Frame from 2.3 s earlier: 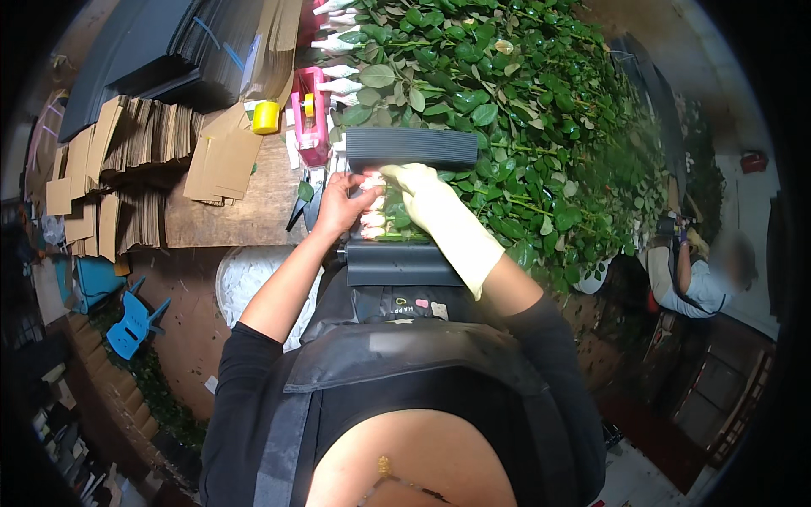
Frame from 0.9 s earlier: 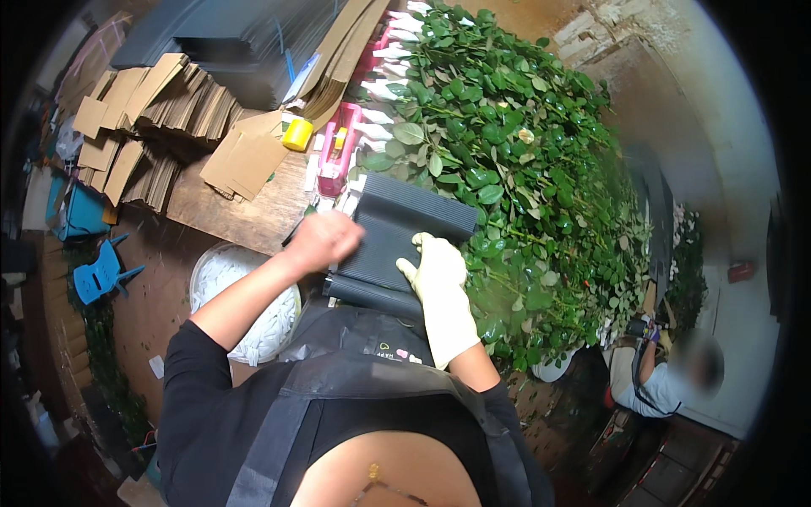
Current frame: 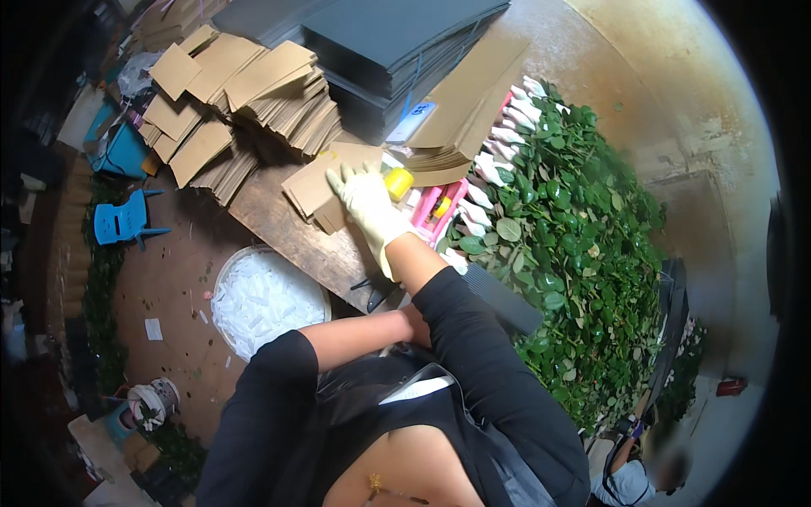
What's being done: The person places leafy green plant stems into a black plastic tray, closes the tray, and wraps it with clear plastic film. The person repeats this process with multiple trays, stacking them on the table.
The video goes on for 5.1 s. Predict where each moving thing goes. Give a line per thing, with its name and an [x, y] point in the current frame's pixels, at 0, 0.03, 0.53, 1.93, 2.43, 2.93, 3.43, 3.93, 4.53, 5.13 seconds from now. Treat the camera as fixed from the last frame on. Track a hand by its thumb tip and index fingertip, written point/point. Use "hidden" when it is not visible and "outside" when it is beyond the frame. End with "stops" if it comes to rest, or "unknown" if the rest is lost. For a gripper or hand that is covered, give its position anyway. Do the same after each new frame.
black corrugated wrapping sheet: [488, 302] [491, 304] [482, 309] [491, 327] stops
brown cardboard piece: [317, 186] [322, 178] [391, 234] [462, 329] [464, 333] [475, 324] stops
leafy rose stem: hidden hidden hidden hidden hidden [496, 378] [512, 387] [502, 384] stops
leafy rose stem: hidden hidden hidden hidden hidden hidden hidden [574, 255] [589, 276] [511, 380]
left hand: [450, 336]/[469, 311] [448, 339]/[466, 314] [449, 334]/[467, 309] [431, 330]/[442, 322] [423, 327]/[434, 318] [415, 345]/[447, 298] [417, 348]/[429, 335] [414, 345]/[429, 333] [417, 344]/[432, 332] [420, 345]/[436, 330]
right hand: [345, 187]/[338, 173] [347, 193]/[343, 183] [392, 222]/[405, 225] [459, 322]/[457, 337] [546, 311]/[553, 297] [517, 387]/[516, 395] [567, 286]/[568, 283] [604, 289]/[608, 275] [622, 328]/[623, 314] [575, 329]/[575, 320]

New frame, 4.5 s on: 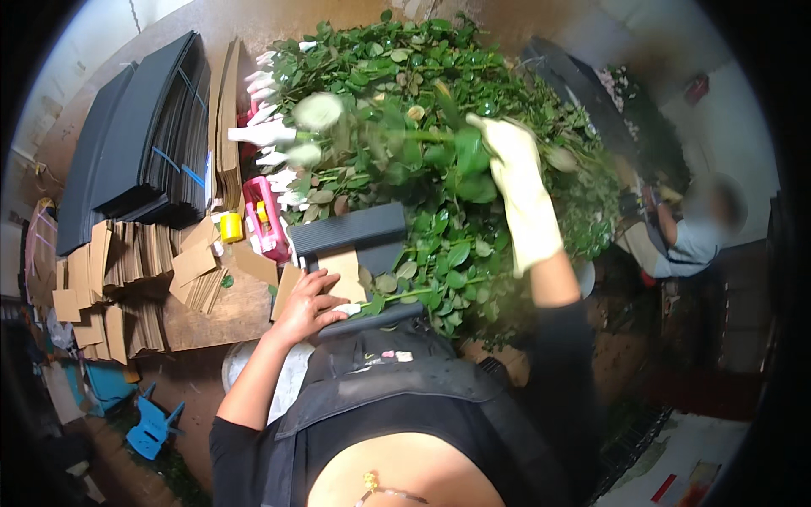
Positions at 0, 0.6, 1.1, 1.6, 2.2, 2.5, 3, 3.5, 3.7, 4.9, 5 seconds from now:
leafy rose stem: [399, 134] [413, 287] [412, 286] [410, 284] [400, 287] stops
leafy rose stem: hidden hidden [415, 100] [453, 168] [411, 262] [411, 262] [411, 262] [411, 262] [411, 262] hidden hidden
leafy rose stem: hidden hidden hidden hidden hidden [390, 147] [364, 179] [414, 257] [410, 261] hidden hidden
leafy rose stem: hidden hidden hidden hidden hidden hidden hidden [377, 172] [377, 172] [406, 249] [405, 249]
left hand: [343, 319]/[345, 299] [342, 319]/[341, 296] [343, 305]/[339, 296] [341, 300]/[337, 290] [343, 305]/[341, 279] [341, 302]/[341, 279] [337, 291]/[336, 274] [337, 289]/[335, 265] [338, 290]/[336, 265] [343, 284]/[331, 252] [345, 282]/[328, 251]
right hand: [489, 137]/[476, 125] [466, 180]/[460, 173] [505, 99]/[500, 97] [587, 202]/[572, 184] [526, 243]/[515, 225] [444, 123]/[437, 109] [486, 136]/[482, 126] [500, 254]/[492, 238] [515, 243]/[506, 220] [448, 243]/[446, 233] [442, 244]/[437, 225]

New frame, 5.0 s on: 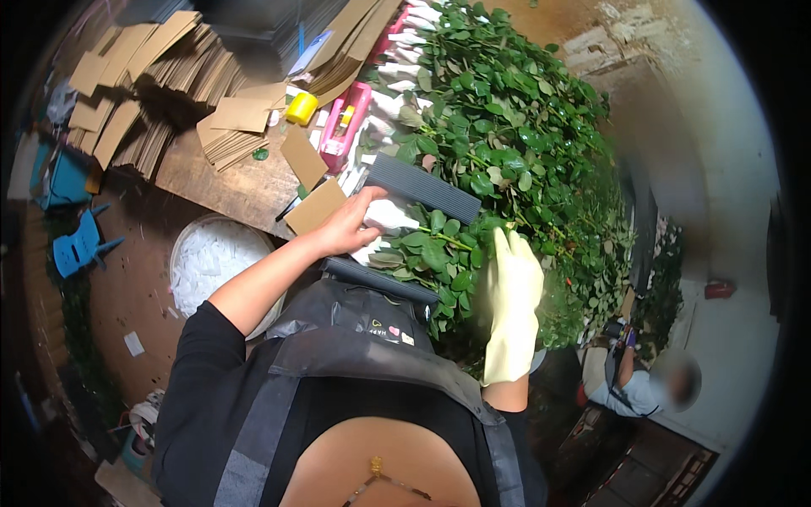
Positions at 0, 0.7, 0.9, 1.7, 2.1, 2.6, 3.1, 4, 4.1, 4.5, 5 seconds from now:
leafy rose stem: [450, 241] [444, 231] [440, 236] [436, 233] [438, 237] [436, 239] [440, 227] stops
white foam net bud sleeves: [387, 215] [382, 200] [316, 188] [351, 189] [350, 202] [338, 221] [310, 219] [201, 273] hidden hidden hidden
left hand: [377, 230]/[383, 193] [368, 204]/[369, 205] [310, 179]/[309, 191] [343, 185]/[338, 190] [359, 205]/[347, 206] [344, 215]/[332, 216] [324, 229]/[317, 221] [250, 282]/[239, 269] [291, 263]/[279, 247] [364, 264]/[369, 205] [370, 250]/[374, 211]
right hand: [485, 259]/[492, 241] [404, 211]/[414, 212] [400, 217]/[410, 216] [400, 218]/[407, 211] [395, 237]/[407, 219] [392, 249]/[407, 218] [411, 252]/[422, 212] [395, 272]/[397, 266] [394, 271]/[397, 266] [391, 250]/[398, 247] [395, 235]/[403, 233]

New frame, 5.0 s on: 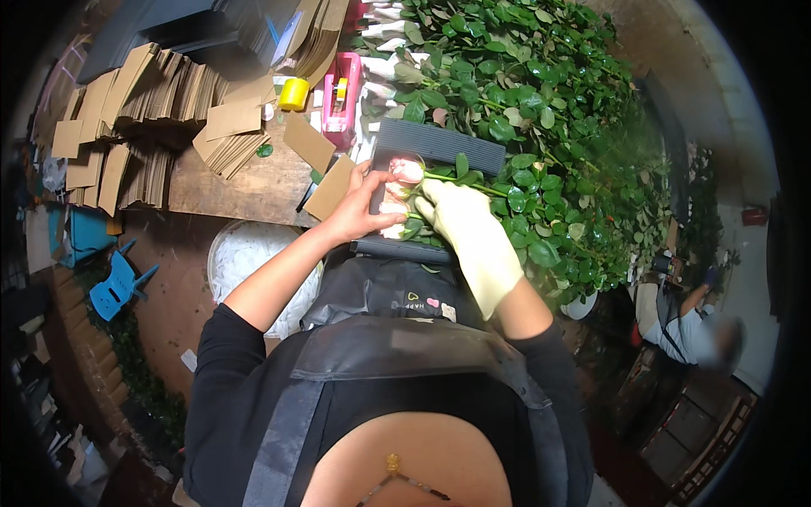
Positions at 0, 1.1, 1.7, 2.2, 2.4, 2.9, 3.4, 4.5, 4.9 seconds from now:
black corrugated wrapping sheet: [431, 184] [431, 184] [431, 184] [431, 184] [431, 184] [431, 184] [432, 195] [431, 198] [418, 195]
brown cardboard piece: [329, 189] [329, 189] [329, 189] [341, 186] [336, 170] [418, 206] [411, 199] [409, 169] hidden
left hand: [399, 221]/[394, 179] [400, 189]/[393, 169] [401, 186]/[394, 171] [328, 199]/[314, 178] [321, 191]/[312, 182] [358, 188]/[355, 179] [395, 239]/[407, 177] [399, 229]/[420, 207] [405, 220]/[415, 204]
right hand: [420, 201]/[429, 197] [425, 199]/[427, 197] [422, 188]/[414, 169] [437, 201]/[437, 173] [442, 208]/[437, 186] [433, 203]/[433, 210] [451, 264]/[460, 285] [432, 173]/[440, 164] [425, 186]/[422, 181]

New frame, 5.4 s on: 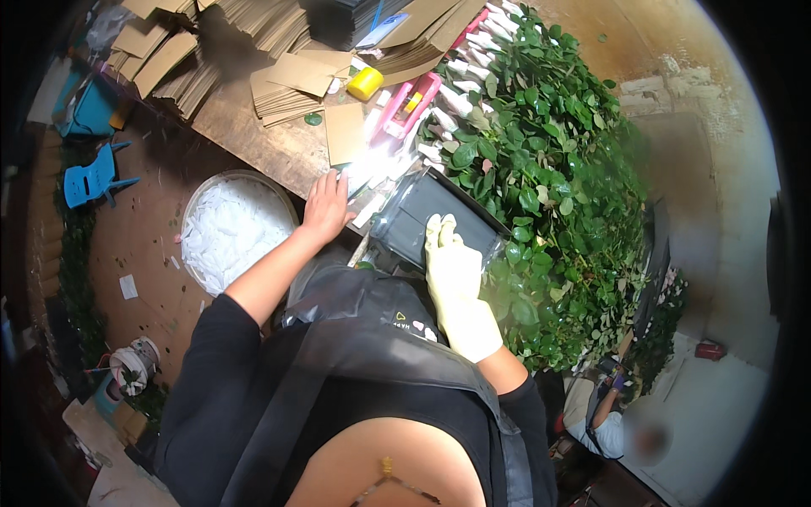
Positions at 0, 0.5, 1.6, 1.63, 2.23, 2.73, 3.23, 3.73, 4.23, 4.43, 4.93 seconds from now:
black corrugated wrapping sheet: [435, 226] [432, 225] [431, 221] [429, 220] [429, 223] [457, 234] [440, 233] stops
black stapler: [355, 184] [378, 199] [379, 199] [378, 195] [396, 173] [382, 168] [512, 277] [479, 293] [481, 290] [502, 285] [372, 176]
left hand: [350, 207]/[345, 171] [347, 219]/[367, 195] [363, 211]/[361, 206] [362, 208]/[361, 203] [401, 154]/[401, 149] [359, 202]/[358, 160] [428, 265]/[472, 221] [426, 261]/[460, 229] [432, 262]/[462, 232] [439, 258]/[447, 216] [365, 188]/[360, 146]
right hand: [439, 250]/[440, 219] [441, 252]/[442, 220] [447, 241]/[442, 216] [447, 241]/[442, 215] [444, 253]/[445, 220] [405, 270]/[446, 214] [471, 268]/[485, 262] [457, 312]/[476, 299] [463, 304]/[479, 297] [473, 292]/[482, 272] [489, 272]/[509, 259]

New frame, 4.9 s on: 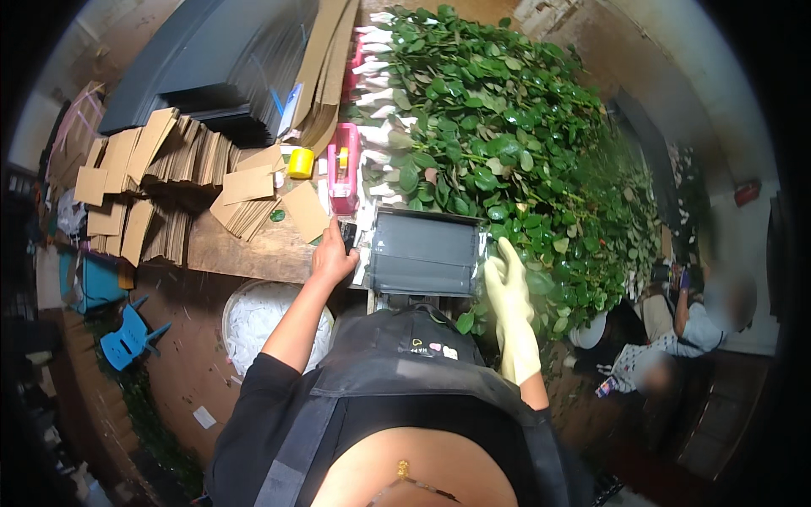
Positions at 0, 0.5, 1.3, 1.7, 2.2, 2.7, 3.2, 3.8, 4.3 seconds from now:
black stapler: [347, 237] [336, 249] [336, 249] [336, 249] [336, 249] [336, 249] [336, 249] [334, 246] [332, 243]
left hand: [352, 247]/[329, 215] [338, 174]/[334, 183] [400, 261]/[373, 265] [342, 174]/[335, 185] [322, 225]/[333, 238] [341, 209]/[332, 210] [470, 209]/[480, 188] [424, 224]/[441, 205] [306, 246]/[310, 250]
right hand: [489, 264]/[503, 241] [475, 286]/[476, 260] [476, 281]/[477, 253] [410, 286]/[402, 263] [335, 279]/[334, 277] [364, 269]/[355, 278] [488, 297]/[469, 298] [467, 317]/[460, 316] [352, 238]/[342, 249]

